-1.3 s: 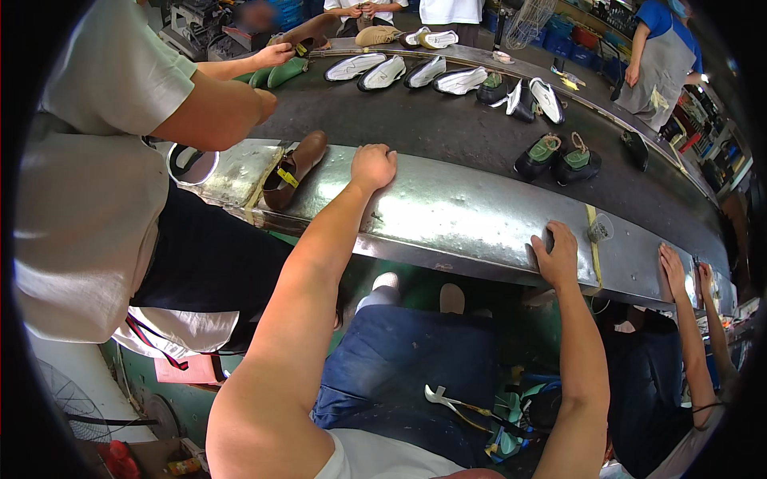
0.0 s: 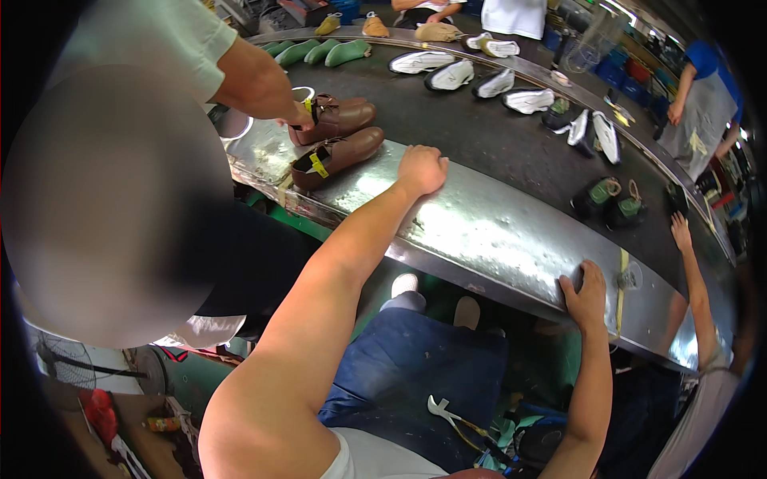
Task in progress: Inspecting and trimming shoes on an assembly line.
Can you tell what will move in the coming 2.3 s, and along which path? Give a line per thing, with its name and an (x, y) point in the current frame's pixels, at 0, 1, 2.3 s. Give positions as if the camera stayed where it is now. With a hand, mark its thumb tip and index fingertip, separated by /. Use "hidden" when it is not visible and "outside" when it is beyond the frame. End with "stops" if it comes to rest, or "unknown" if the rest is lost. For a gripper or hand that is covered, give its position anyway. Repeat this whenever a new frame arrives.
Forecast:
left hand: (444, 159)/(436, 157) (442, 94)/(420, 93) (436, 89)/(411, 88)
right hand: (566, 278)/(583, 263) (500, 179)/(506, 176) (487, 182)/(494, 178)

